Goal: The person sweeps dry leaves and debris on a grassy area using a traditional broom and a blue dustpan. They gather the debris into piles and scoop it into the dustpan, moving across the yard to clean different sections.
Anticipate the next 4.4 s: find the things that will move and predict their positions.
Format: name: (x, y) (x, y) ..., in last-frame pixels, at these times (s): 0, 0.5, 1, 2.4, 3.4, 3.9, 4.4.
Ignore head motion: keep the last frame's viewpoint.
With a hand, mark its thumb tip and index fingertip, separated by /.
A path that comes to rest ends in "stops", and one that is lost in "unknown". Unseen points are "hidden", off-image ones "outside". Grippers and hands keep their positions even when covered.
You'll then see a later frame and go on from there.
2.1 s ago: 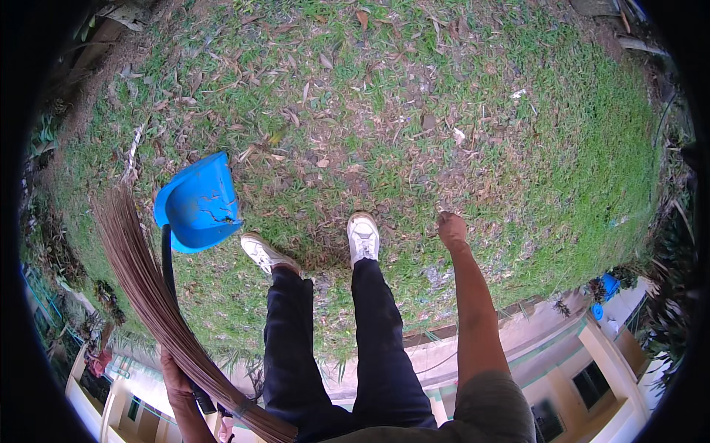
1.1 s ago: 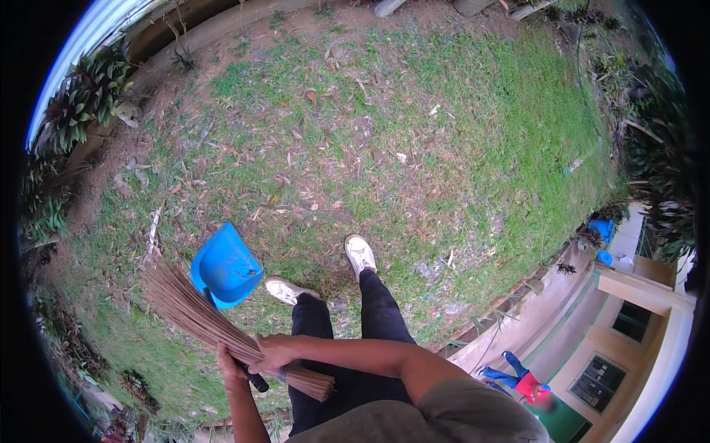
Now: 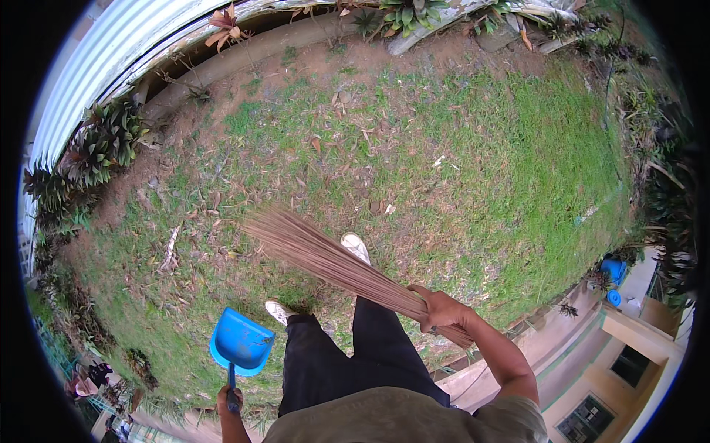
brown stick broom: (355, 277) (356, 218) (423, 148) (364, 80) (393, 139) (518, 190) (461, 203)
blue dustpan with black handle: (241, 344) (240, 308) (233, 272) (210, 241) (233, 224) (241, 198) (254, 242)
left hand: (226, 383)/(231, 387) (230, 369)/(237, 372) (212, 329)/(218, 334) (189, 308)/(197, 312) (196, 286)/(203, 291) (195, 263)/(203, 270) (217, 316)/(226, 318)
right hand: (425, 324)/(415, 284) (387, 262)/(387, 230) (408, 179)/(424, 168) (346, 104)/(367, 98) (424, 174)/(423, 157) (500, 229)/(506, 221) (508, 269)/(512, 252)

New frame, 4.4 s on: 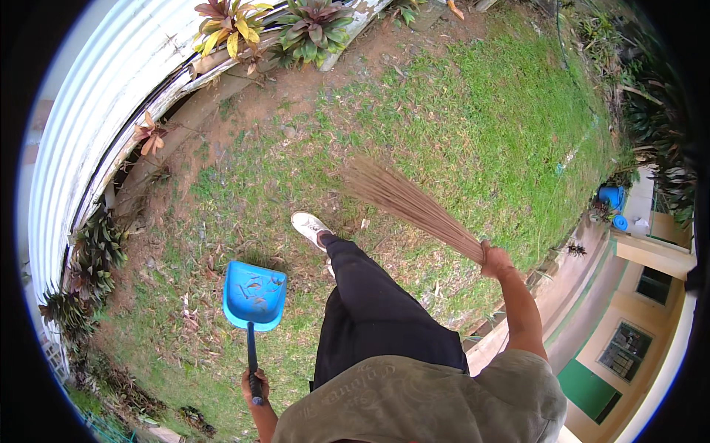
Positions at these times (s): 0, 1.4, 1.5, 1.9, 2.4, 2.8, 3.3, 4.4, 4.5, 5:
brown stick broom: (424, 215) (435, 133) (452, 109) (478, 69) (488, 85) (329, 176) (376, 137) (297, 244) (361, 219) (418, 272)
blue dustpan with black handle: (254, 298) (313, 209) (317, 204) (316, 261) (306, 292) (267, 295) (250, 326) (256, 315) (254, 315) (265, 300)
left hand: (245, 367)/(252, 367) (289, 308)/(302, 314) (292, 307)/(305, 313) (301, 349)/(312, 353) (295, 366)/(300, 369) (266, 375)/(274, 375) (257, 389)/(263, 390) (252, 384)/(259, 384) (251, 383)/(258, 384) (260, 393)/(269, 387)
right hand: (482, 267)/(484, 248) (487, 129)/(475, 119) (508, 114)/(498, 103) (492, 96)/(494, 89) (524, 113)/(523, 100) (369, 200)/(367, 189) (400, 180)/(409, 166) (375, 265)/(371, 247) (417, 269)/(421, 251) (450, 310)/(454, 293)

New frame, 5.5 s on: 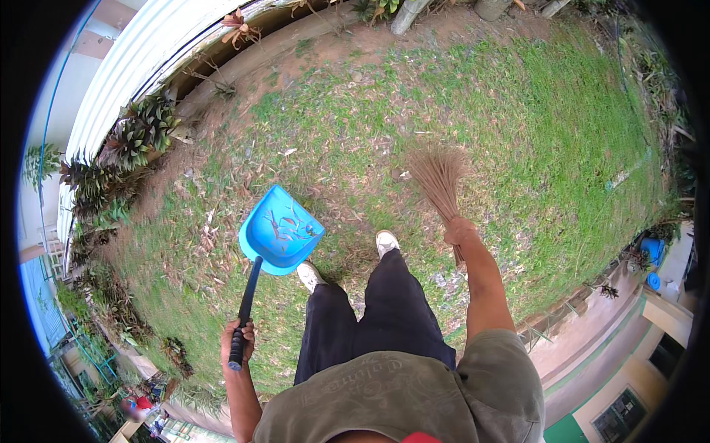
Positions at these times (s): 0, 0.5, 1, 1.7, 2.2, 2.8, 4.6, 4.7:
brown stick broom: (445, 199) (410, 223) (280, 256) (246, 221) (258, 185) (259, 125) (182, 262) (184, 258)
blue dustpan with black handle: (278, 234) (243, 278) (213, 301) (207, 278) (197, 255) (171, 251) (161, 268) (160, 267)
left hand: (237, 317)/(248, 318) (222, 338)/(229, 340) (207, 355)/(212, 355) (196, 335)/(201, 336) (185, 316)/(190, 317) (164, 306)/(169, 307) (146, 305)/(149, 308) (146, 305)/(149, 308)
right hand: (453, 234)/(459, 227) (388, 252)/(396, 248) (307, 298)/(320, 281) (272, 257)/(285, 238) (264, 214)/(277, 205) (253, 155)/(265, 149) (200, 297)/(206, 277) (206, 298)/(212, 277)

